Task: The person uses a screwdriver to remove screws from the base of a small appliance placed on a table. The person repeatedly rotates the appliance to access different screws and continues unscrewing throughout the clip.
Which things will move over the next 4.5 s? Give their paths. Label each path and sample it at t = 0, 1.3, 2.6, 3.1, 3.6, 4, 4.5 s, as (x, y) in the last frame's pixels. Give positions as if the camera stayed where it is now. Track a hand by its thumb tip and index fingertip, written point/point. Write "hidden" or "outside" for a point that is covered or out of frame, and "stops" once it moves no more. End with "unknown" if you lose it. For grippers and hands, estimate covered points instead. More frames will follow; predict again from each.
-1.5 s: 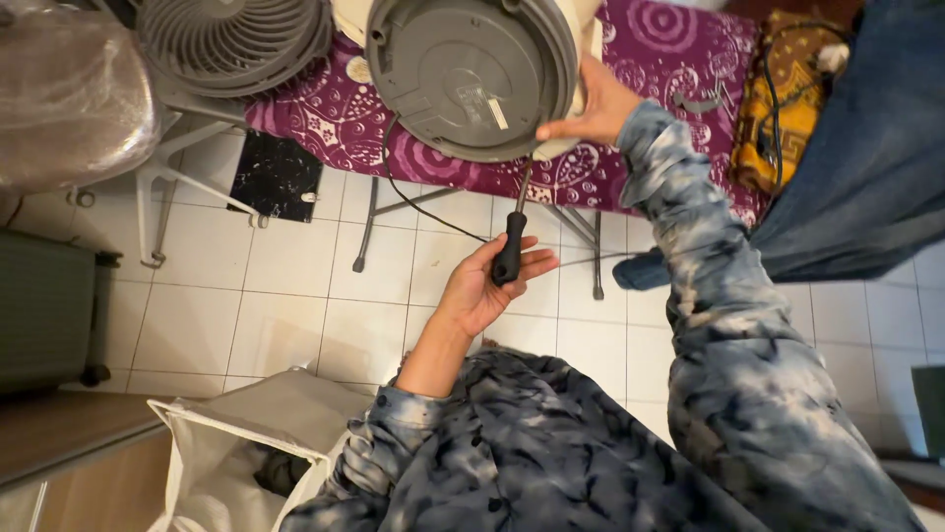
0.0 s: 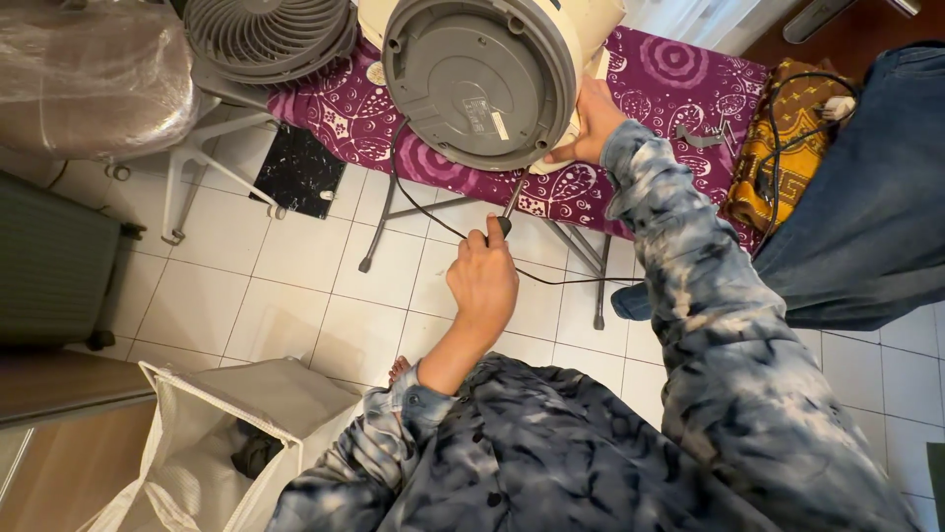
black-handled screwdriver: (503, 222) (506, 236) (488, 238) (494, 231) (505, 239) (494, 243) (499, 244)
left hand: (507, 244)/(489, 220) (497, 255)/(499, 226) (471, 239)/(495, 244) (493, 244)/(477, 233) (493, 258)/(507, 247) (488, 240)/(501, 251) (483, 247)/(493, 234)

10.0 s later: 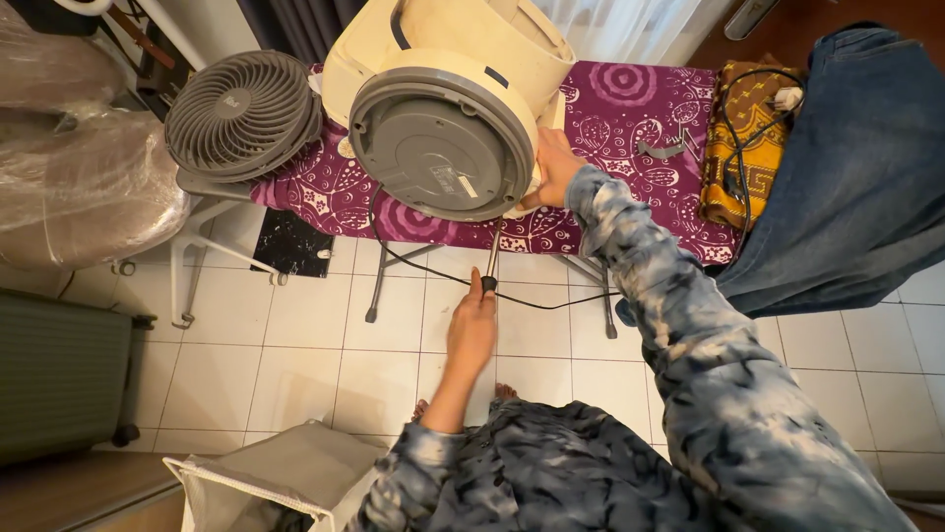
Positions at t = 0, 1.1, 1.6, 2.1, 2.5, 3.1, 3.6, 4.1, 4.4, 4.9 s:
left hand: (492, 295)/(478, 266) (503, 291)/(484, 265) (478, 276)/(504, 278) (493, 283)/(480, 260) (488, 283)/(506, 279) (498, 283)/(476, 258) (478, 282)/(500, 281) (497, 283)/(505, 297) (497, 289)/(477, 264) (478, 291)/(497, 280)

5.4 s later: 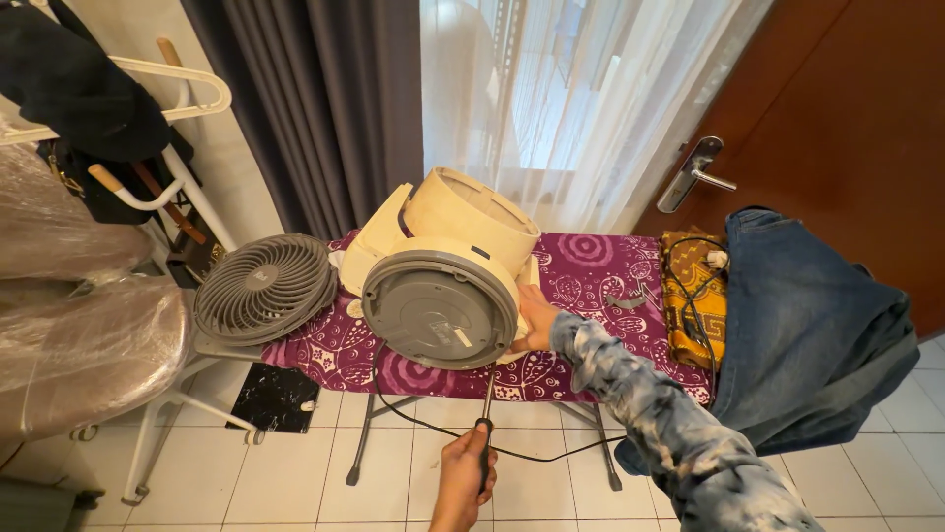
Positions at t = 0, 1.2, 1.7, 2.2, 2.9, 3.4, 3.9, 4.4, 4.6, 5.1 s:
black-handled screwdriver: (484, 426) (528, 431) (511, 436) (489, 433) (484, 422) (490, 411) (490, 395) (488, 386) (490, 386) (496, 383)
small screw: hidden hidden hidden (509, 352) (510, 342) (510, 333) (507, 319) (507, 312) stops
left hand: (483, 423)/(497, 434) (536, 441)/(537, 434) (523, 444)/(523, 438) (499, 442)/(493, 423) (490, 432)/(496, 421) (489, 419)/(502, 415) (495, 402)/(504, 403) (491, 393)/(501, 397) (495, 390)/(504, 394) (499, 388)/(509, 395)
right hand: (510, 352)/(495, 284) (636, 364)/(640, 353) (582, 338)/(589, 343) (520, 345)/(515, 348) (520, 334)/(512, 339) (519, 326)/(512, 332) (514, 314)/(509, 318) stops

